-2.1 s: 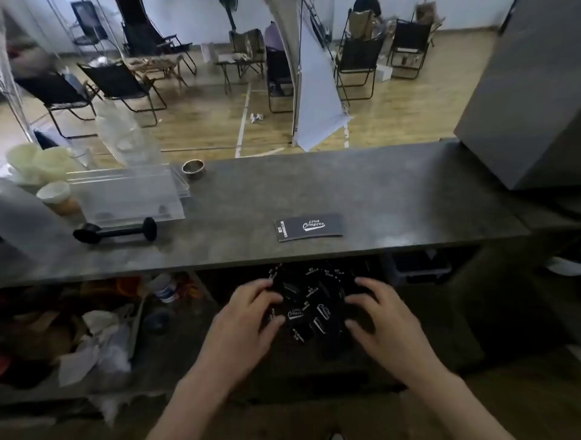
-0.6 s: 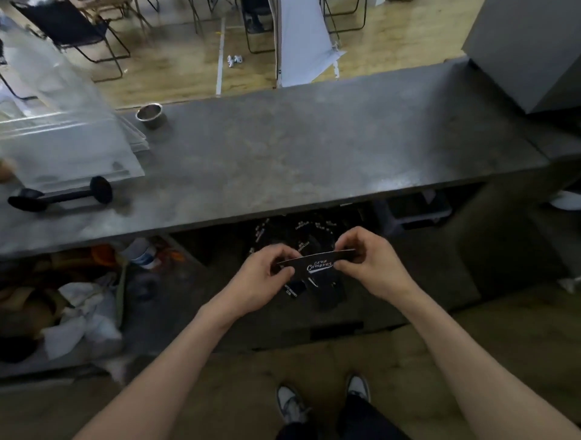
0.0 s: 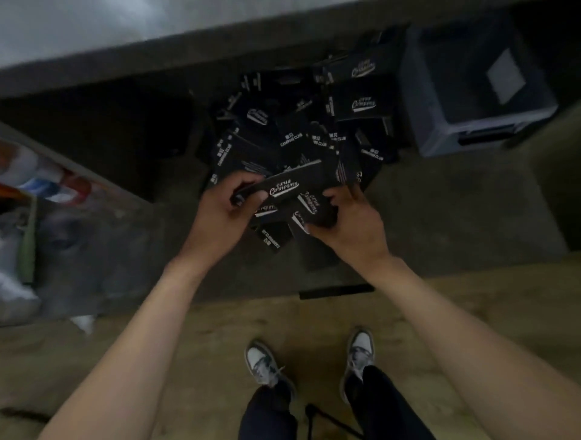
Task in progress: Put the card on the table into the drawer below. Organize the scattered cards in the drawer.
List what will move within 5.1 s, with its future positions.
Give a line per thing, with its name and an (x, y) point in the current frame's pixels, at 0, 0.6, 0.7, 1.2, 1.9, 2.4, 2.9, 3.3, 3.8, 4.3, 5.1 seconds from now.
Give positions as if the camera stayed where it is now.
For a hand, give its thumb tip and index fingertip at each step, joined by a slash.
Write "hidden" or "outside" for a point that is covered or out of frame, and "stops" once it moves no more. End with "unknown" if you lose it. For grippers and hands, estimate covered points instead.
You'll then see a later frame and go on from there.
stack of black Camping Club cards: (283, 186) (286, 197) (288, 198) (293, 203) (290, 210) (257, 240) (278, 244) (294, 253) (285, 259) stops
black Camping Club card: hidden (325, 168) (319, 159) (298, 184) hidden hidden hidden hidden hidden hidden hidden
black Camping Club card: (313, 238) (313, 238) (313, 238) (313, 238) (313, 238) (314, 237) (294, 188) (301, 220) hidden hidden hidden
black Camping Club card: hidden hidden hidden hidden hidden hidden hidden (315, 225) (317, 210) (298, 235) hidden
left hand: (262, 191)/(265, 183) (275, 195)/(283, 179) (276, 196)/(280, 180) (281, 208)/(277, 195) (278, 209)/(284, 191) (248, 240)/(253, 229) (266, 241)/(272, 230) (274, 250)/(282, 241) (270, 255)/(279, 242) stops
right hand: (305, 226)/(326, 194) (346, 171)/(343, 160) (343, 159)/(336, 154) (333, 177)/(314, 178) (319, 202)/(310, 196) (306, 267)/(324, 227) (321, 219)/(318, 192) (325, 233)/(322, 228) (315, 221)/(332, 204) (311, 235)/(309, 225) (325, 176)/(329, 164)

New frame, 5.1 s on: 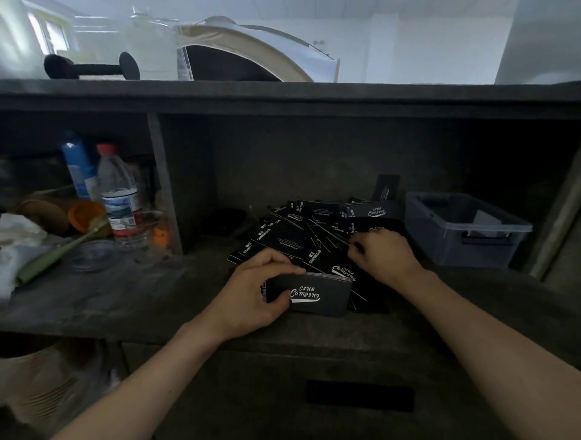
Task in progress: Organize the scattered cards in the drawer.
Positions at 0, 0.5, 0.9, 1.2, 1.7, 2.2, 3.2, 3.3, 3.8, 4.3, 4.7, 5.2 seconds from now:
black Camping Club card: hidden hidden (350, 276) (323, 273) hidden hidden hidden hidden hidden hidden hidden hidden
black Camping Club card: hidden hidden hidden hidden (337, 246) (327, 258) hidden hidden hidden hidden hidden hidden
black Camping Club card: hidden hidden hidden hidden hidden hidden hidden hidden hidden (363, 250) (333, 266) hidden
right hand: (349, 245)/(352, 243) (354, 277)/(344, 274) (354, 289)/(363, 275) (342, 276)/(338, 269) (336, 257)/(344, 243) (357, 248)/(350, 241) (347, 278)/(352, 257) (349, 277)/(349, 260) (346, 252)/(344, 251) (357, 266)/(356, 256) (361, 260)/(352, 254) (358, 278)/(360, 265)

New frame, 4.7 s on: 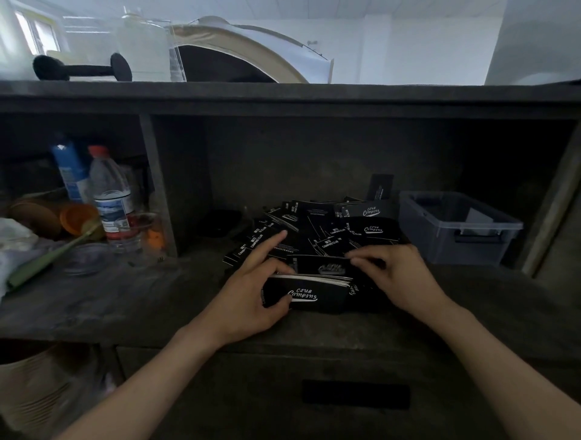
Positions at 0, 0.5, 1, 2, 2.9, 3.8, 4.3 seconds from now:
stack of black Camping Club cards: (305, 293) (304, 290) (304, 292) (323, 289) stops
black Camping Club card: hidden hidden (358, 252) (337, 235) hidden hidden hidden
black Camping Club card: hidden hidden hidden hidden hidden (354, 252) (368, 220)
left hand: (291, 297)/(296, 276) (292, 292)/(298, 266) (294, 287)/(297, 274) (312, 289)/(318, 267) (313, 289)/(322, 265) (313, 289)/(317, 266) (314, 290)/(315, 267)
right hand: (356, 260)/(347, 253) (353, 277)/(355, 264) (379, 260)/(375, 253) (364, 235)/(359, 230) (364, 258)/(367, 244) (361, 267)/(372, 254) (391, 227)/(383, 221)

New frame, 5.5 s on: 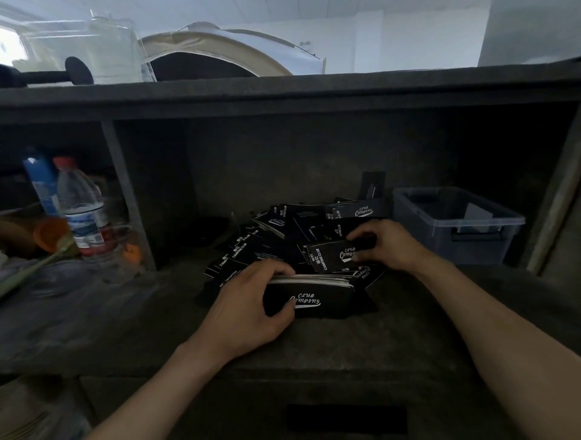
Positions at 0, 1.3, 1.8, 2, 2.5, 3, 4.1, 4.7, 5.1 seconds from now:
black Camping Club card: (338, 255) (323, 264) hidden hidden hidden hidden hidden hidden hidden
black Camping Club card: hidden hidden hidden (315, 236) (338, 226) (345, 236) hidden hidden hidden
black Camping Club card: hidden hidden hidden hidden hidden hidden hidden (324, 240) (347, 220)
right hand: (354, 260)/(347, 238) (346, 259)/(338, 251) (332, 247)/(335, 255) (320, 259)/(336, 255) (358, 234)/(353, 227) (350, 227)/(347, 219) (343, 273)/(336, 267) (327, 234)/(341, 237) (353, 227)/(356, 218)

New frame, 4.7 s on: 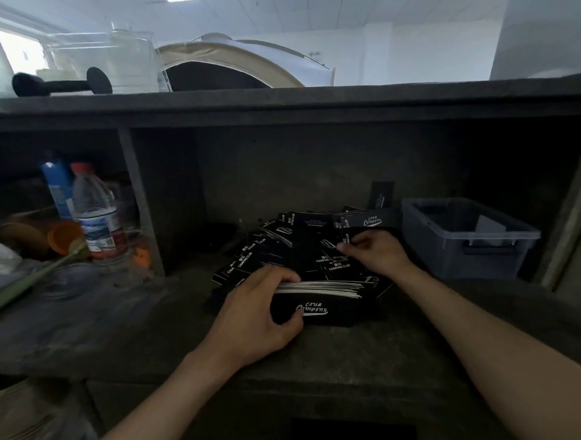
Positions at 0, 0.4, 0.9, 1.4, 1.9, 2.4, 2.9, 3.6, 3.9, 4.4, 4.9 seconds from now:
stack of black Camping Club cards: (314, 303) (313, 302) (314, 303) (314, 301) (313, 302) (313, 302) (314, 302) (314, 301) (304, 303) (265, 303) (266, 302)
black Camping Club card: (332, 249) (357, 229) hidden hidden hidden hidden hidden hidden hidden hidden hidden
black Camping Club card: hidden hidden (333, 254) (349, 251) hidden hidden hidden hidden hidden hidden hidden
black Camping Club card: hidden hidden hidden hidden hidden hidden hidden hidden hidden (269, 269) (282, 263)
left hand: (303, 313)/(301, 281) (302, 312)/(296, 286) (302, 311)/(302, 282) (301, 311)/(301, 263) (298, 307)/(299, 282) (298, 307)/(300, 281) (300, 311)/(297, 260) (301, 312)/(293, 255) (287, 307)/(286, 288) (247, 310)/(250, 287) (251, 309)/(249, 280)
right hand: (336, 244)/(349, 246) (362, 237)/(366, 228) (344, 261)/(357, 272) (346, 241)/(345, 234) (346, 284)/(358, 274) (369, 229)/(364, 227) (330, 268)/(327, 266) (337, 273)/(337, 260) (340, 260)/(340, 255) (266, 285)/(265, 262) (295, 248)/(290, 243)

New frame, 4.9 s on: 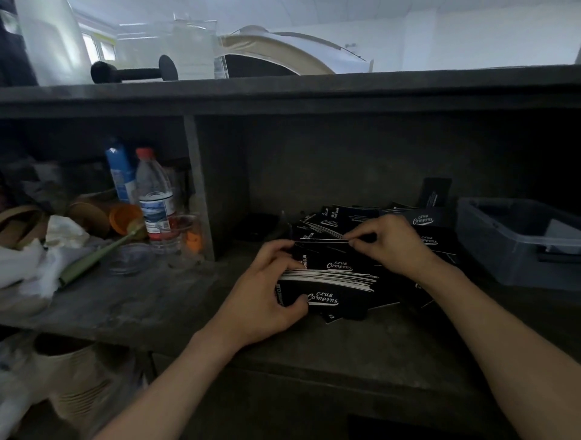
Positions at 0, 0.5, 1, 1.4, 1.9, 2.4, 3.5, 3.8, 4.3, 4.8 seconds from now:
black Camping Club card: hidden (332, 250) (333, 254) (325, 261) hidden hidden hidden hidden hidden hidden
black Camping Club card: hidden hidden hidden hidden hidden hidden hidden hidden (322, 258) (374, 260)
left hand: (309, 300)/(306, 271) (308, 299)/(301, 262) (310, 300)/(310, 268) (311, 302)/(306, 253) (308, 303)/(313, 271) (310, 303)/(310, 251) (311, 305)/(302, 260) (306, 302)/(298, 270) (307, 301)/(300, 270) (313, 303)/(311, 273)
right hand: (349, 242)/(343, 236) (349, 272)/(340, 268) (349, 266)/(341, 254) (345, 264)/(339, 258) (359, 278)/(344, 259) (352, 270)/(344, 270) (343, 250)/(330, 249) (315, 262)/(306, 253) (330, 270)/(327, 250) (386, 274)/(381, 247)

